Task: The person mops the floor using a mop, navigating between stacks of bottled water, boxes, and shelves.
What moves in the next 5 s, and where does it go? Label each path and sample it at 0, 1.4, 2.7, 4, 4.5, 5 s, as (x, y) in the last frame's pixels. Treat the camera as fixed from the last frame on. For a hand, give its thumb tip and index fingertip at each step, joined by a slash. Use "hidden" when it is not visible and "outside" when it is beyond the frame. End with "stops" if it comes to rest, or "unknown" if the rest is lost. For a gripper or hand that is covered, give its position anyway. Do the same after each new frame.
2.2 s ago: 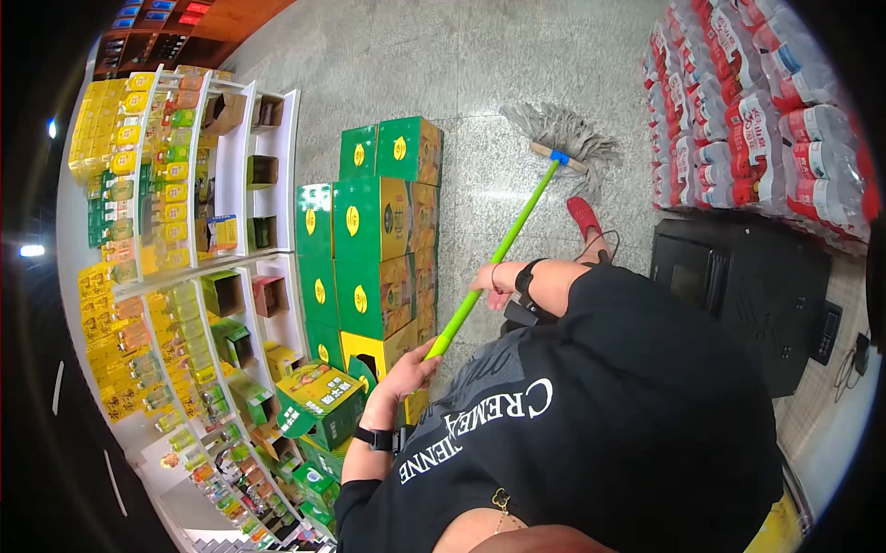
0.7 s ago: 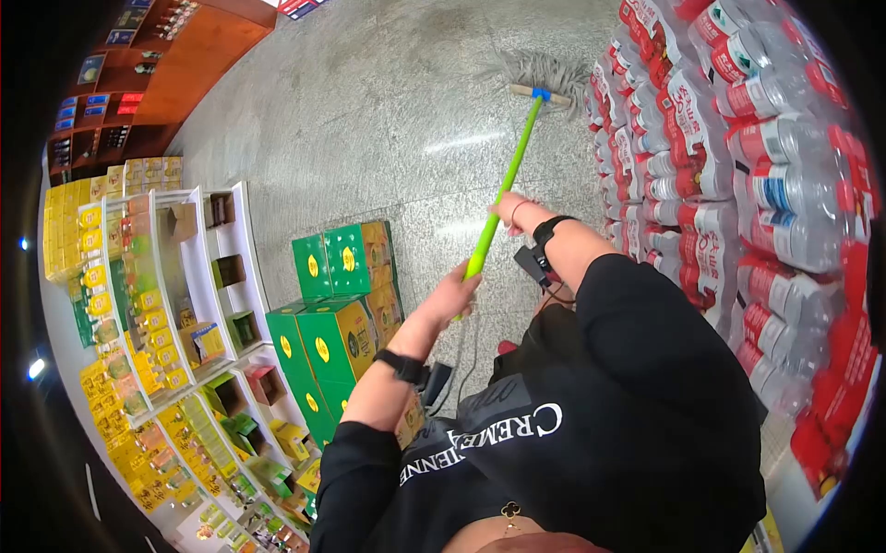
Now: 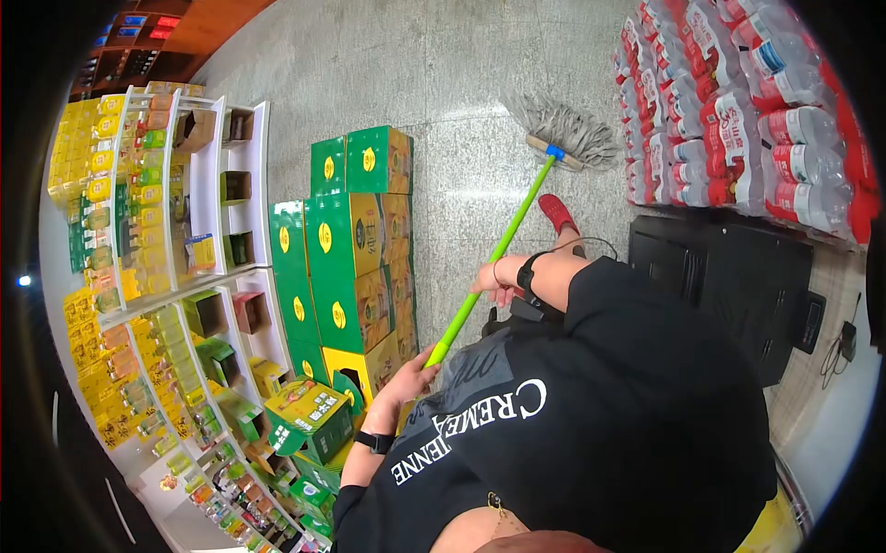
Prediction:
gray string mop with green handle: (525, 205) (555, 23) (456, 152) (452, 202) (456, 272) (426, 145)
left hand: (439, 368)/(438, 344) (516, 82)/(514, 87) (442, 308)/(440, 296) (444, 366)/(439, 351) (463, 439)/(457, 422) (415, 282)/(417, 273)
right hand: (472, 289)/(490, 298) (524, 72)/(531, 75) (453, 232)/(465, 237) (452, 291)/(466, 290) (464, 356)/(476, 348) (427, 213)/(443, 220)

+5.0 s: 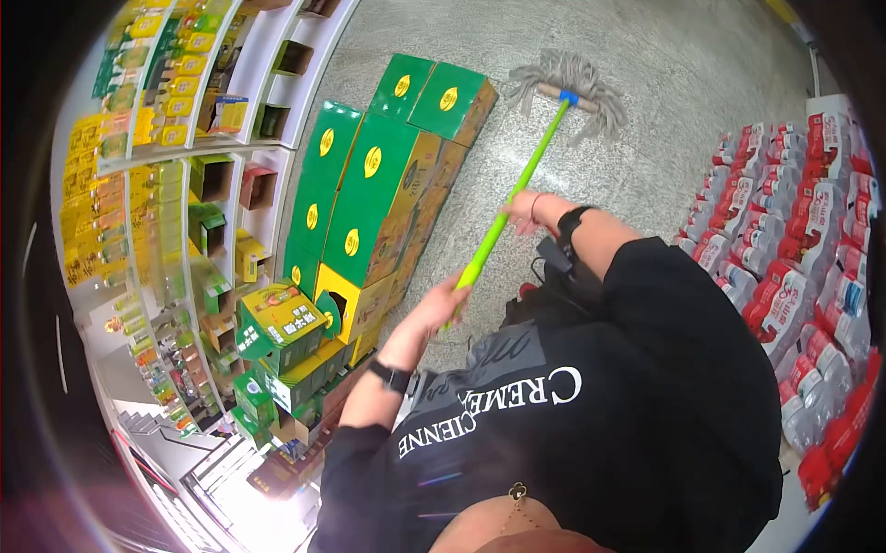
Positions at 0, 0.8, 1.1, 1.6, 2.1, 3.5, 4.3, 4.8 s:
gray string mop with green handle: (540, 149) (530, 126) (478, 243) (446, 305) (471, 212) (395, 355) (457, 274) (447, 284)
left hand: (470, 291)/(472, 277) (474, 237)/(477, 227) (410, 375)/(413, 359) (386, 431)/(386, 414) (400, 331)/(407, 315) (348, 444)/(355, 433) (393, 376)/(399, 363) (396, 368)/(403, 356)
right hand: (501, 209)/(511, 221) (501, 175)/(509, 176) (442, 298)/(458, 308) (424, 359)/(436, 358) (445, 250)/(457, 259) (380, 393)/(396, 396) (437, 294)/(443, 298) (441, 289)/(446, 292)

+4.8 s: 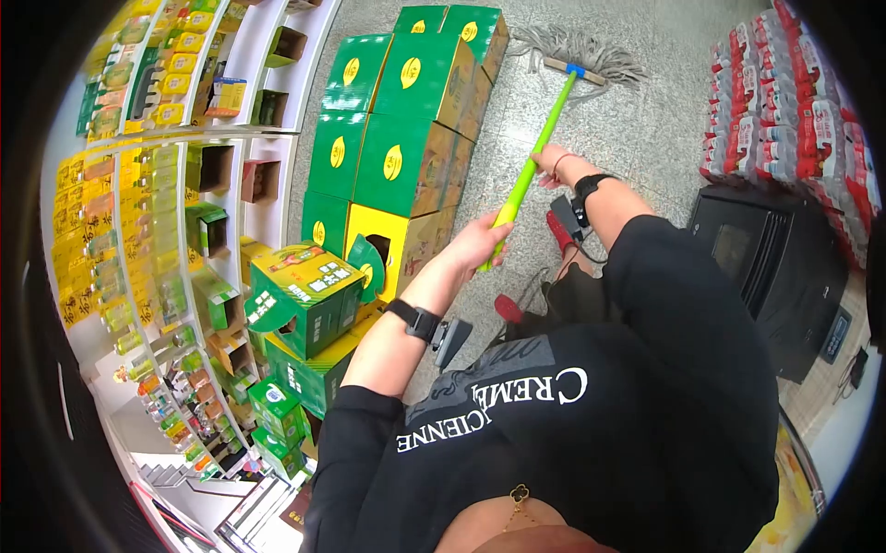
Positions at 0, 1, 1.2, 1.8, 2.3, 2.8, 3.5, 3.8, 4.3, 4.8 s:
gray string mop with green handle: (552, 119) (466, 329) (484, 305) (590, 150) (574, 202) (494, 353) (542, 329) (630, 280) (664, 266) (542, 362)
left hand: (514, 228)/(515, 219) (397, 460)/(396, 443) (402, 437)/(403, 420) (541, 248)/(540, 241) (499, 334)/(499, 312) (405, 449)/(407, 431) (441, 428)/(444, 408) (547, 371)/(547, 354) (607, 350)/(604, 338) (457, 454)/(457, 436)
right hand: (531, 156)/(534, 165) (439, 391)/(438, 377) (443, 368)/(447, 360) (553, 170)/(564, 157) (520, 245)/(537, 238) (442, 389)/(454, 382) (483, 351)/(495, 349) (581, 287)/(580, 298) (630, 264)/(624, 264) (496, 388)/(499, 389)

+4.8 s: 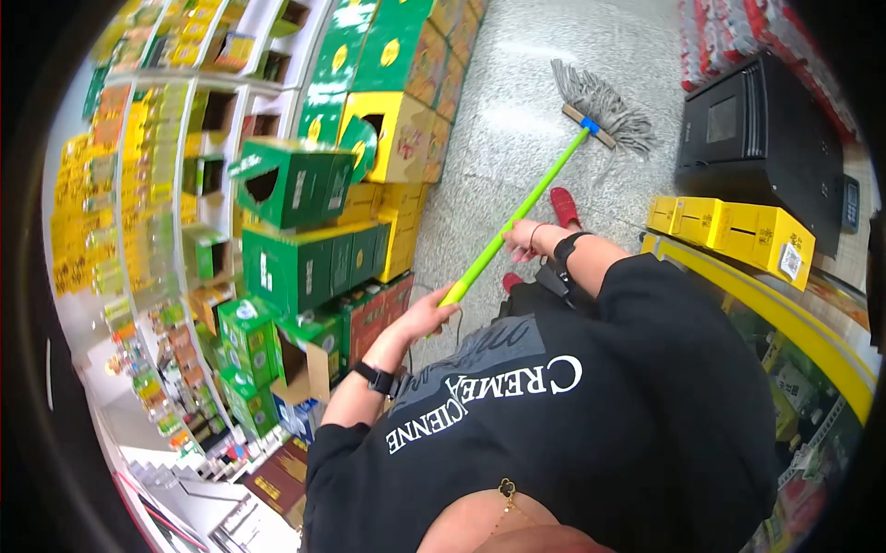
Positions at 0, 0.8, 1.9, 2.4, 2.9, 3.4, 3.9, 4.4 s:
gray string mop with green handle: (552, 173) (511, 209) (487, 147) (441, 298) (439, 286) (468, 122) (462, 121) (439, 296)
left hand: (458, 308)/(456, 287) (432, 370)/(433, 353) (430, 279)/(436, 265) (412, 438)/(412, 422) (399, 418)/(400, 402) (448, 217)/(453, 213) (440, 217)/(444, 213) (406, 421)/(406, 404)
right hand: (503, 236)/(507, 246) (476, 288)/(480, 288) (463, 207)/(471, 212) (431, 363)/(442, 357) (430, 343)/(437, 339) (462, 159)/(466, 164) (456, 159)/(462, 166) (425, 361)/(438, 357)

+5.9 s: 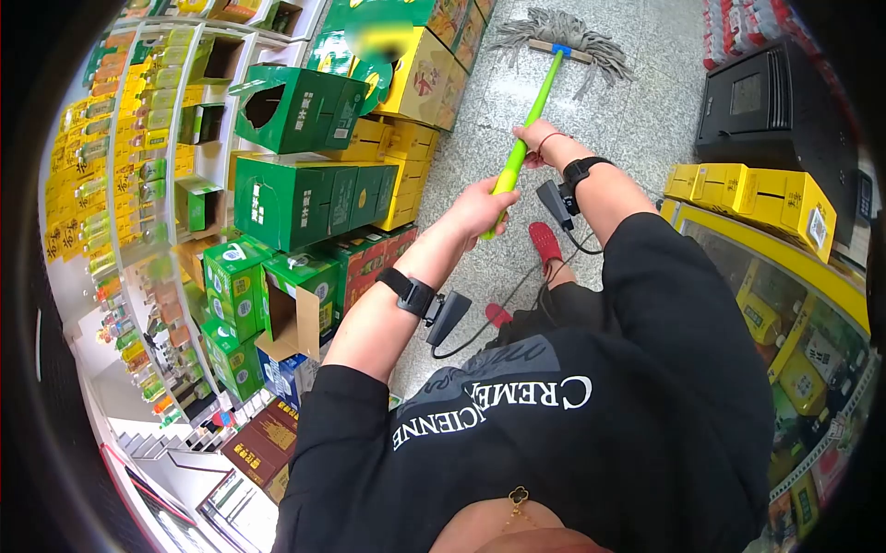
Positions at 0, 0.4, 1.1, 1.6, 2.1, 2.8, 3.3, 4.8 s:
gray string mop with green handle: (543, 97) (522, 175) (486, 352) (541, 322) (649, 259) (528, 367) (489, 401) (514, 390)
left hand: (519, 196)/(516, 192) (467, 321)/(467, 301) (424, 455)/(423, 435) (463, 439)/(464, 416) (607, 352)/(603, 336) (452, 451)/(454, 432) (421, 477)/(421, 461) (454, 461)/(453, 446)
right hand: (512, 130)/(517, 143) (480, 238)/(491, 245) (450, 394)/(455, 393) (497, 355)/(497, 354) (618, 253)/(613, 253) (480, 382)/(487, 383) (452, 421)/(459, 423) (478, 400)/(481, 399)

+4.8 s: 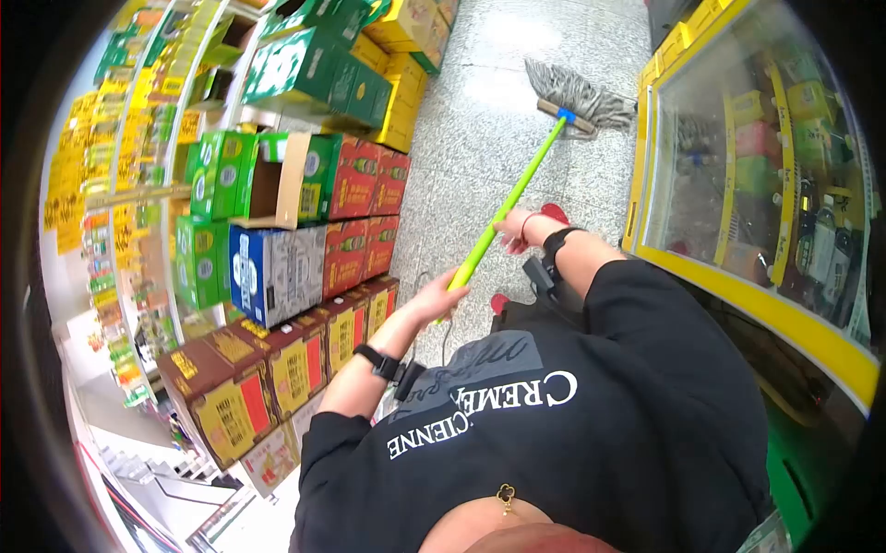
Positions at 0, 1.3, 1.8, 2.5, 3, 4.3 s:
gray string mop with green handle: (534, 165) (457, 109) (438, 143) (413, 333) (408, 266) (406, 342)
left hand: (470, 291)/(467, 276) (439, 207)/(443, 206) (413, 250)/(418, 247) (397, 458)/(396, 443) (377, 392)/(382, 390) (375, 456)/(371, 437)
right hand: (493, 225)/(497, 235) (453, 160)/(462, 158) (432, 188)/(441, 196) (408, 389)/(418, 388) (410, 317)/(414, 318) (394, 399)/(401, 396)

